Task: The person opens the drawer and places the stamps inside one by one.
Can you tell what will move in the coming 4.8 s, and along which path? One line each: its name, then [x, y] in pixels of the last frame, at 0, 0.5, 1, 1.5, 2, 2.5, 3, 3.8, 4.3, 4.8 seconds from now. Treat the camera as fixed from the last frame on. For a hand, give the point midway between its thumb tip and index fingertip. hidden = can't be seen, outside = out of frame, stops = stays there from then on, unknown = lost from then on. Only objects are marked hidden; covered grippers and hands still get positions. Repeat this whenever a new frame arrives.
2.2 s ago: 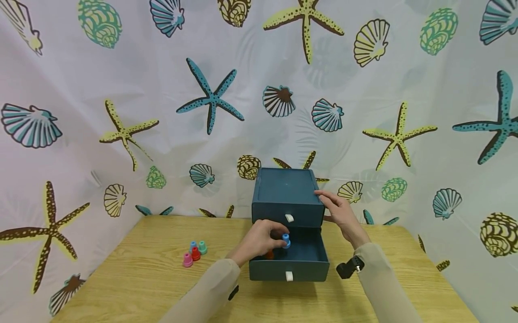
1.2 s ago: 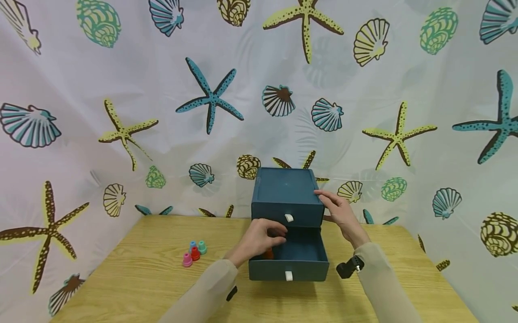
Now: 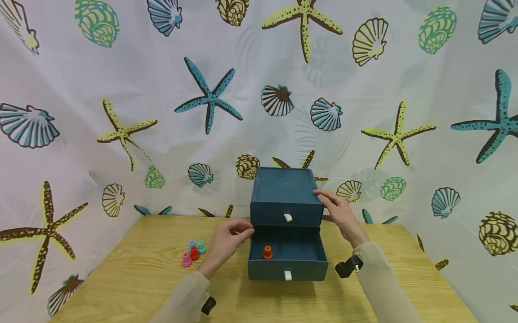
pink stamp: [186, 260] [186, 260] [186, 260] [186, 260] [186, 260] [186, 260] [187, 261] [190, 261] [195, 247] [206, 239]
left hand: [242, 221] [229, 230] [215, 229] [201, 228] [191, 233] [184, 239] [184, 244] [187, 246] [192, 233] [201, 226]

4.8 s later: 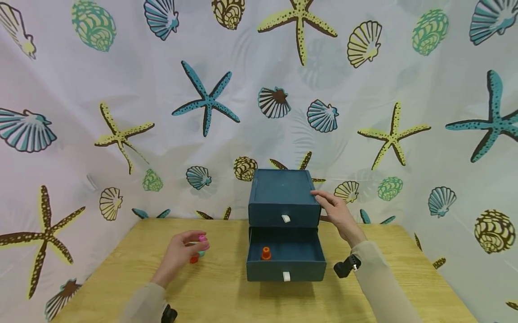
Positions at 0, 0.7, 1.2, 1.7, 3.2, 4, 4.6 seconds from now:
pink stamp: [204, 241] [223, 234] [236, 229] [245, 225] [281, 236] [288, 242] [292, 250]
left hand: [199, 228] [216, 222] [228, 217] [236, 214] [269, 226] [275, 232] [275, 232]

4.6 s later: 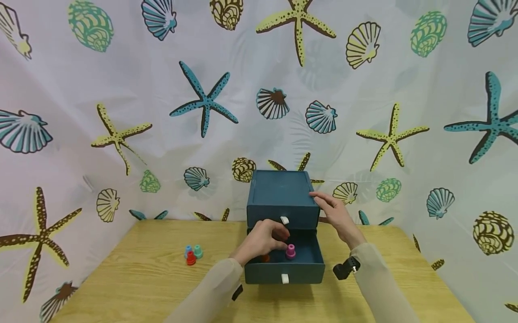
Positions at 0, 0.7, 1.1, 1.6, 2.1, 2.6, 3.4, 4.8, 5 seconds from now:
dark teal drawer with white tab: [285, 263] [285, 263] [285, 263] [285, 263] [285, 263] [285, 263] [285, 262] [284, 254] [284, 251]
left hand: [273, 233] [260, 231] [253, 235] [250, 239] [257, 246] [263, 257] [270, 268] [272, 258] [272, 254]

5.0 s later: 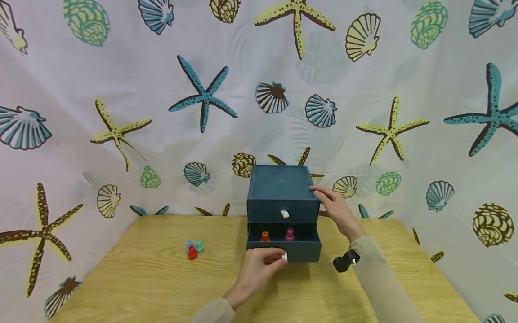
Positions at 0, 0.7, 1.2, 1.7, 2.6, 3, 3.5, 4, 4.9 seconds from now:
dark teal drawer with white tab: [284, 245] [283, 241] [282, 238] [282, 236] stops
left hand: [272, 248] [271, 239] [270, 234] [269, 230] [270, 229] [266, 238] [266, 244] [267, 246] [268, 253]

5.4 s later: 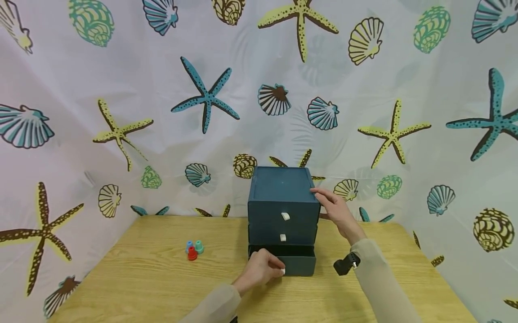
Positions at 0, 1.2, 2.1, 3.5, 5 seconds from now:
left hand: [269, 259] [270, 271] [270, 274] [244, 246] [202, 227]

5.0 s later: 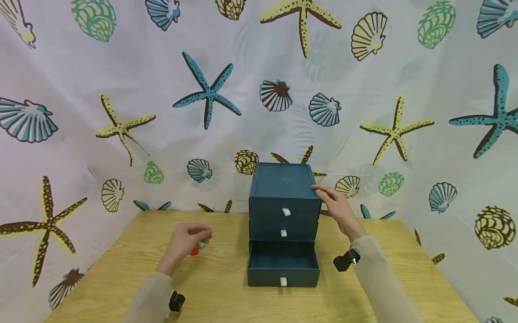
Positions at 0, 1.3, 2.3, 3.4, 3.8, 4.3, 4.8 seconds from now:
red stamp: [194, 250] [194, 250] [194, 252] [214, 247] [223, 243] [232, 239] [243, 238]
left hand: [203, 222] [189, 235] [191, 240] [209, 234] [217, 231] [225, 228] [235, 227]

